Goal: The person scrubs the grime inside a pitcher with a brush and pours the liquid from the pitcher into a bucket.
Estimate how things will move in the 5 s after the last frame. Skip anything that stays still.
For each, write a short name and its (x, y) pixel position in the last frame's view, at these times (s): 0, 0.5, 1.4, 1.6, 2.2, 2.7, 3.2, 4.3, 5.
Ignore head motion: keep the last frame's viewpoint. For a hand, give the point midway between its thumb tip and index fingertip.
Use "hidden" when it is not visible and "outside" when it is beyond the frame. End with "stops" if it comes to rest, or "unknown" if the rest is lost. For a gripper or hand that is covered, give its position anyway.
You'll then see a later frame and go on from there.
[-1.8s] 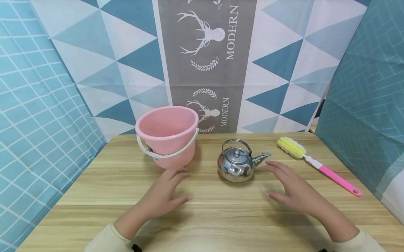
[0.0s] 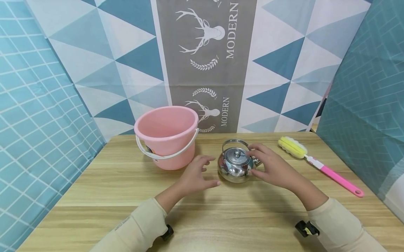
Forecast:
left hand: (214, 171) (219, 170) (226, 165) stops
right hand: (246, 164) (245, 164) (239, 161) (239, 159) (237, 159) (234, 157) (232, 157) (232, 154) (238, 157)

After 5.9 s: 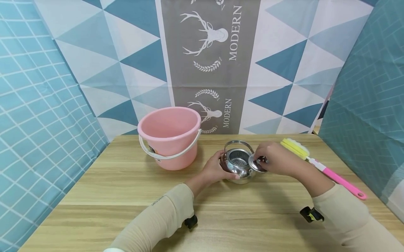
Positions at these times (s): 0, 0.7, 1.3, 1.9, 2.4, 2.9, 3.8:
round steel teapot lid: (258, 163) (266, 170) (270, 175) (276, 181) (280, 183) (284, 184) (287, 185)
right hand: (255, 163) (262, 171) (266, 176) (272, 181) (276, 184) (282, 184) (284, 186)

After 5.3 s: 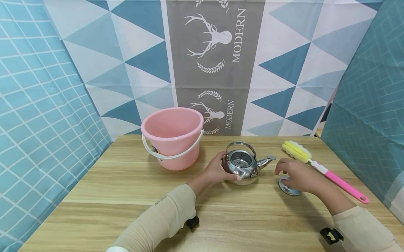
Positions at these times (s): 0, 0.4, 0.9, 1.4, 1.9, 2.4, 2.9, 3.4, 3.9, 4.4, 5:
right hand: (276, 181) (269, 179) (257, 175) (245, 173) (240, 172) (240, 173) (240, 170) (242, 168) (241, 167) (241, 164) (244, 161)

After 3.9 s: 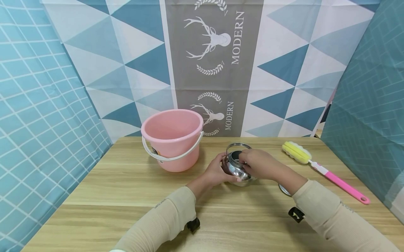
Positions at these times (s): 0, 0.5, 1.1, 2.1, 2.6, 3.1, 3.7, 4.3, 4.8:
steel strainer basket: (238, 157) (239, 156) (241, 154) (260, 159) (270, 168) (285, 175) (303, 181) (314, 186) (315, 187)
right hand: (240, 168) (241, 165) (244, 162) (262, 168) (271, 180) (286, 187) (306, 190) (317, 195) (316, 196)

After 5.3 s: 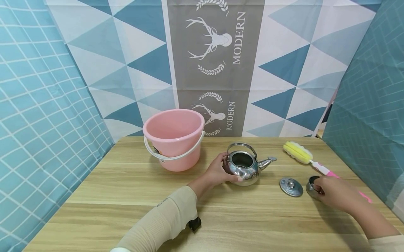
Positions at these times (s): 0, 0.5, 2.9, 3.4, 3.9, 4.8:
yellow sponge brush with pink handle: (325, 171) (325, 171) hidden hidden hidden (327, 155)

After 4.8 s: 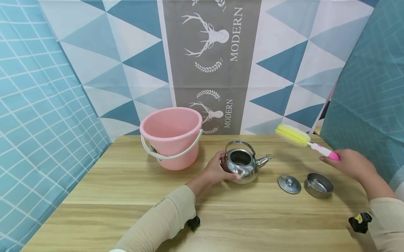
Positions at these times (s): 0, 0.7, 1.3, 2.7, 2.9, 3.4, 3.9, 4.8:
yellow sponge brush with pink handle: (325, 152) (316, 148) (306, 144) (262, 140) (257, 143) stops
right hand: (327, 164) (324, 158) (315, 151) (270, 141) (264, 145) (257, 153) stops

